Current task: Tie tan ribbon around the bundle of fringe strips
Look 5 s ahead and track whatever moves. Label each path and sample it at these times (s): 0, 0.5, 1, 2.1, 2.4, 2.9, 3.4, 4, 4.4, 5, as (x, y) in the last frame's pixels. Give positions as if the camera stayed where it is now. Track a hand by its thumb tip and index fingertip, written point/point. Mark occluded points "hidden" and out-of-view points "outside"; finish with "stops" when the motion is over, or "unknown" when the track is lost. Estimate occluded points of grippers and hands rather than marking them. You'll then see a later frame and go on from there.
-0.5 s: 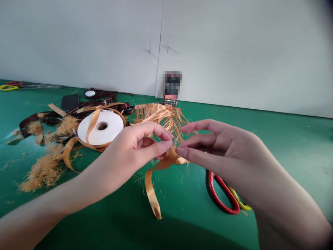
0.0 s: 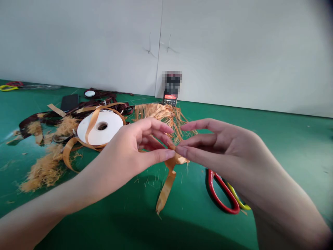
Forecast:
short tan ribbon piece: (170, 178) (154, 170) (154, 168) (150, 176) (152, 177) (156, 179) (154, 178) (155, 180) (151, 180) (147, 181)
left hand: (179, 150)/(172, 135) (175, 143)/(169, 132) (165, 137)/(157, 131) (176, 150)/(165, 133) (181, 152)/(170, 133) (184, 156)/(174, 136) (180, 155)/(171, 134) (180, 153)/(170, 134) (178, 152)/(169, 133) (176, 153)/(168, 134)
right hand: (178, 146)/(180, 131) (178, 143)/(182, 128) (181, 136)/(192, 125) (184, 129)/(191, 121) (174, 142)/(180, 129) (177, 149)/(179, 130) (176, 145)/(180, 128) (176, 147)/(179, 128) (178, 144)/(183, 127) (180, 139)/(184, 124)

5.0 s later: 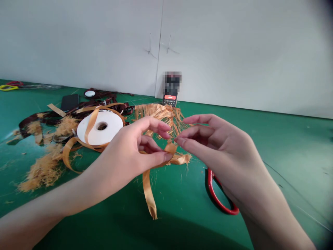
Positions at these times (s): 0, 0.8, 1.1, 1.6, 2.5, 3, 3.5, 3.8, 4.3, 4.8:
short tan ribbon piece: (147, 179) (172, 177) (170, 176) (168, 176) (163, 174) (160, 174) (156, 175) (154, 178) (159, 178) (159, 176)
left hand: (176, 152)/(168, 134) (174, 136)/(170, 130) (171, 133)/(168, 129) (171, 138)/(170, 130) (173, 135)/(168, 128) (174, 137)/(169, 130) (178, 148)/(175, 135) (176, 153)/(174, 137) (179, 155)/(175, 140) (178, 140)/(175, 130)
right hand: (180, 139)/(184, 123) (174, 140)/(177, 129) (174, 138)/(178, 130) (170, 135)/(170, 139) (180, 133)/(174, 138) (173, 137)/(172, 141) (174, 144)/(171, 145) (179, 134)/(177, 139) (176, 138)/(177, 129) (178, 140)/(179, 128)

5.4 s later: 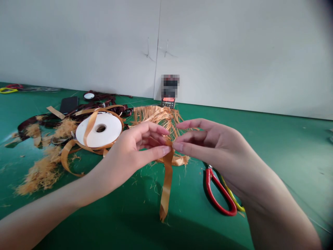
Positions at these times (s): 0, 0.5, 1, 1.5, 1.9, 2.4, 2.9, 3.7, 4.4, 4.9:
short tan ribbon piece: (168, 177) (158, 175) (159, 175) (157, 176) (157, 176) (157, 175) (158, 175) (151, 181) (155, 183) (160, 180)
left hand: (174, 144)/(169, 135) (169, 146)/(167, 136) (170, 144)/(166, 135) (169, 145)/(166, 135) (172, 145)/(169, 136) (172, 143)/(169, 134) (172, 146)/(167, 135) (181, 159)/(175, 144) (179, 162)/(175, 143) (173, 152)/(172, 142)
right hand: (173, 141)/(177, 130) (180, 130)/(182, 126) (177, 138)/(180, 128) (179, 136)/(183, 127) (176, 148)/(176, 130) (174, 147)/(175, 129) (175, 146)/(176, 130) (172, 145)/(174, 135) (186, 141)/(184, 135) (189, 141)/(191, 139)

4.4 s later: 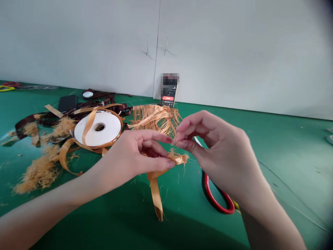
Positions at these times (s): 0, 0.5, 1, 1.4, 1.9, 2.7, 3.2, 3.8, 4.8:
short tan ribbon piece: (153, 182) (158, 179) (144, 179) (144, 184) (136, 182) (137, 171) (137, 174) (137, 174) (155, 158)
large scissors with red and yellow handles: (208, 178) (208, 178) (213, 169) (215, 173) (265, 187) (225, 191) (218, 189) (214, 188) (211, 172)
left hand: (177, 161)/(173, 142) (172, 151)/(171, 141) (164, 152)/(154, 151) (156, 151)/(151, 151) (152, 153)/(149, 147) (161, 168)/(161, 152) (158, 173)/(165, 153) (158, 174)/(161, 150) (173, 141)/(172, 133)
right hand: (184, 140)/(182, 134) (188, 140)/(189, 138) (212, 179)/(218, 178) (220, 188)/(225, 187) (248, 183)/(248, 194) (221, 194)/(236, 184) (223, 193)/(231, 183) (216, 196)/(226, 183) (211, 175)/(222, 187)

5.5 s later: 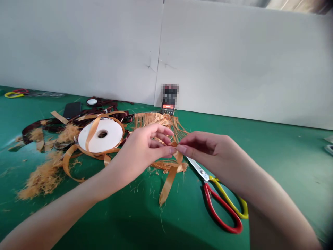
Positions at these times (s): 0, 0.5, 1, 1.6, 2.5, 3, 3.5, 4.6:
short tan ribbon piece: (172, 173) (160, 171) (157, 164) (153, 169) (149, 169) (153, 169) (156, 165) (154, 168)
left hand: (178, 149)/(174, 137) (176, 152)/(174, 141) (172, 147)/(170, 134) (174, 154)/(171, 134) (174, 156)/(172, 137) (175, 156)/(172, 138) (172, 141)/(171, 127) (178, 141)/(176, 135)
right hand: (175, 145)/(176, 152) (173, 148)/(179, 154) (173, 147)/(180, 151) (171, 148)/(176, 139) (181, 135)/(186, 131) (177, 140)/(183, 131) (179, 142)/(184, 134) (171, 151)/(180, 135)

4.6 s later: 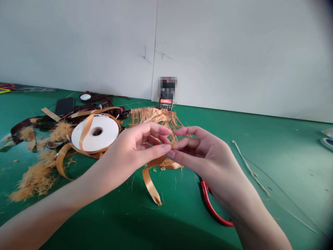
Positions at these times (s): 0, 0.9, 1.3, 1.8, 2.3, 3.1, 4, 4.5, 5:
short tan ribbon piece: (147, 172) (150, 181) (180, 174) (181, 173) (183, 175) (183, 176) (176, 186) (150, 189) (132, 193)
large scissors with red and yellow handles: (204, 187) (204, 187) (204, 187) (204, 187) (204, 187) (204, 187) (204, 187) (204, 187) (207, 179)
left hand: (172, 142)/(171, 135) (175, 147)/(172, 145) (166, 133)/(165, 130) (169, 142)/(166, 134) (163, 134)/(163, 129) (167, 142)/(163, 125) (159, 126)/(157, 127) (164, 162)/(157, 147) (150, 162)/(147, 149)
right hand: (165, 154)/(175, 135) (169, 156)/(182, 139) (173, 142)/(183, 136) (173, 144)/(182, 137) (177, 146)/(184, 139) (174, 147)/(180, 140) (168, 155)/(172, 148) (164, 161)/(168, 160) (212, 193)/(216, 188)

